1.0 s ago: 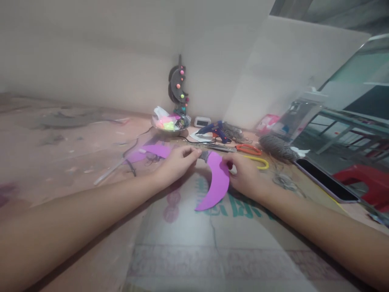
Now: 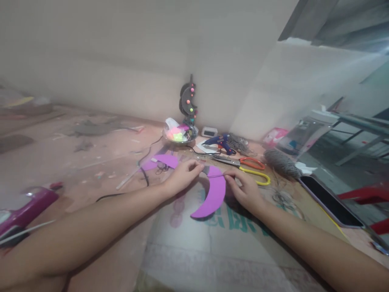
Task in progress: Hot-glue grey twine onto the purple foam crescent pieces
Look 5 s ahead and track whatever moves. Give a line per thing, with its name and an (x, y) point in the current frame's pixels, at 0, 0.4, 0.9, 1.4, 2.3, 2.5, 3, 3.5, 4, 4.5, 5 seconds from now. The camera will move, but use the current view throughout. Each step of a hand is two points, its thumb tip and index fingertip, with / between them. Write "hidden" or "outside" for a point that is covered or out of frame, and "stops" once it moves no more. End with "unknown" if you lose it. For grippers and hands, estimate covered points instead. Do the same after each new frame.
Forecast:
blue hot glue gun: (219, 141) (219, 141) (219, 141) (219, 141) (219, 141) (219, 141) (219, 142) (238, 138) (242, 176) (238, 182) (237, 183)
right hand: (226, 177)/(223, 180) (219, 176)/(217, 182) (218, 177)/(222, 187) (217, 179)/(221, 186) (247, 153)/(245, 152) (245, 153)/(244, 149) (218, 150)/(220, 147) (229, 146)/(229, 149) (235, 182)/(237, 186) (230, 186)/(235, 187) (229, 186)/(235, 187)

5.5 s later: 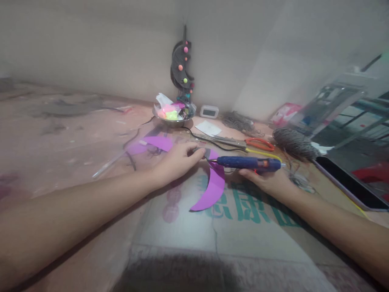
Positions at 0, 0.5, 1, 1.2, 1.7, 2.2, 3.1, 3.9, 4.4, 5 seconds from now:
blue hot glue gun: (249, 164) (249, 165) (249, 164) (249, 164) (249, 164) (250, 162) (251, 158) (252, 157) (251, 153) (246, 115)
right hand: (237, 168)/(244, 169) (238, 168)/(244, 171) (237, 168)/(242, 171) (237, 168)/(243, 172) (236, 168)/(242, 172) (237, 165)/(243, 168) (240, 161)/(242, 163) (241, 159)/(242, 161) (242, 156)/(246, 161) (240, 123)/(240, 122)

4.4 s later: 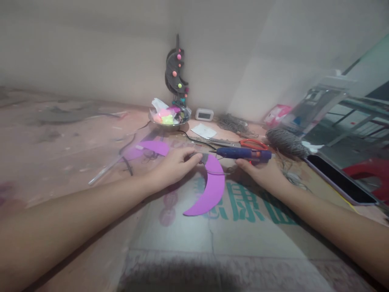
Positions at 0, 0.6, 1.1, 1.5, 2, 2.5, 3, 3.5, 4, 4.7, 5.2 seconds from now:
purple foam crescent wrapped with grey twine: (216, 180) (215, 180) (216, 180) (216, 179) (215, 180) (215, 187) (215, 186) (215, 189) (216, 193) (216, 198) (219, 199)
blue hot glue gun: (244, 154) (239, 117) (219, 124) stops
left hand: (202, 156)/(195, 168) (201, 154)/(193, 167) (201, 155)/(194, 166) (202, 154)/(194, 167) (201, 155)/(193, 168) (203, 162)/(197, 173) (203, 160)/(194, 171) (205, 163)/(198, 174) (206, 166)/(198, 176) (208, 171)/(200, 181) (209, 172)/(202, 182)
right hand: (236, 157)/(240, 162) (233, 126)/(234, 124) (217, 133)/(221, 130) (229, 142)/(230, 143) (226, 161)/(229, 167) (222, 157)/(222, 160) (218, 164)/(216, 156) (219, 164)/(219, 167) (219, 163)/(217, 165) (218, 165)/(216, 167) (217, 166)/(216, 169)

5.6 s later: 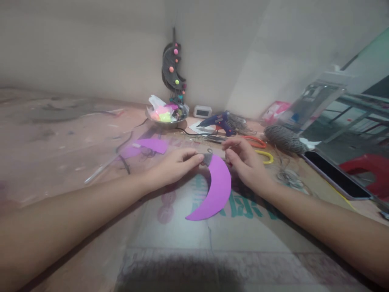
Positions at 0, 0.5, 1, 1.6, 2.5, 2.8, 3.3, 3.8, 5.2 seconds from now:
purple foam crescent wrapped with grey twine: (221, 179) (227, 183) (227, 190) (226, 193) (225, 178) (222, 184) (220, 185) (223, 179) (225, 176)
left hand: (205, 157)/(196, 170) (206, 161)/(201, 169) (208, 168)/(202, 175) (208, 169)/(200, 177) (203, 157)/(197, 167) (210, 166)/(206, 164) (208, 165)/(204, 171) (209, 168)/(208, 153) (204, 163)/(205, 152)
right hand: (227, 151)/(221, 146) (220, 158)/(225, 170) (223, 156)/(221, 155) (218, 163)/(214, 165) (219, 157)/(224, 168) (214, 165)/(224, 176) (213, 166)/(222, 177) (217, 161)/(225, 173) (219, 156)/(225, 168)

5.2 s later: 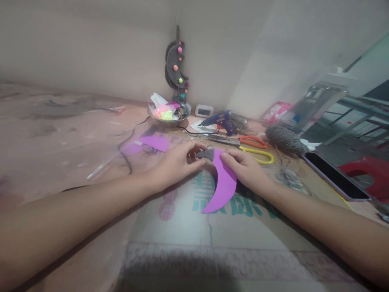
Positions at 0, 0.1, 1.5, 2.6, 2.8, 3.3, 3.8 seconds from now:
purple foam crescent wrapped with grey twine: (226, 174) (226, 175) (223, 189) (223, 192) (223, 192) (223, 191) (222, 188)
left hand: (206, 161)/(207, 150) (205, 161)/(207, 151) (211, 161)/(208, 167) (211, 161)/(206, 169) (208, 160)/(205, 168) (207, 157)/(204, 166) (211, 168)/(206, 170)
right hand: (221, 154)/(226, 167) (220, 155)/(226, 168) (215, 167)/(218, 176) (213, 169)/(219, 179) (213, 170)/(219, 179) (213, 170)/(217, 178) (215, 167)/(218, 176)

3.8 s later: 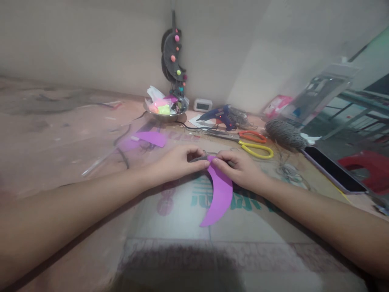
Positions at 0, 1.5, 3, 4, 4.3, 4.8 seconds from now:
purple foam crescent wrapped with grey twine: (221, 182) (221, 183) (231, 163) (226, 174) (224, 175) (226, 179)
left hand: (209, 163)/(205, 165) (211, 164)/(204, 164) (187, 125)/(189, 137) (209, 154)/(201, 163) (207, 160)/(198, 165) (204, 154)/(198, 165)
right hand: (213, 162)/(217, 171) (213, 163)/(216, 171) (231, 142)/(233, 155) (217, 152)/(223, 164) (216, 153)/(223, 164) (241, 125)/(237, 131)

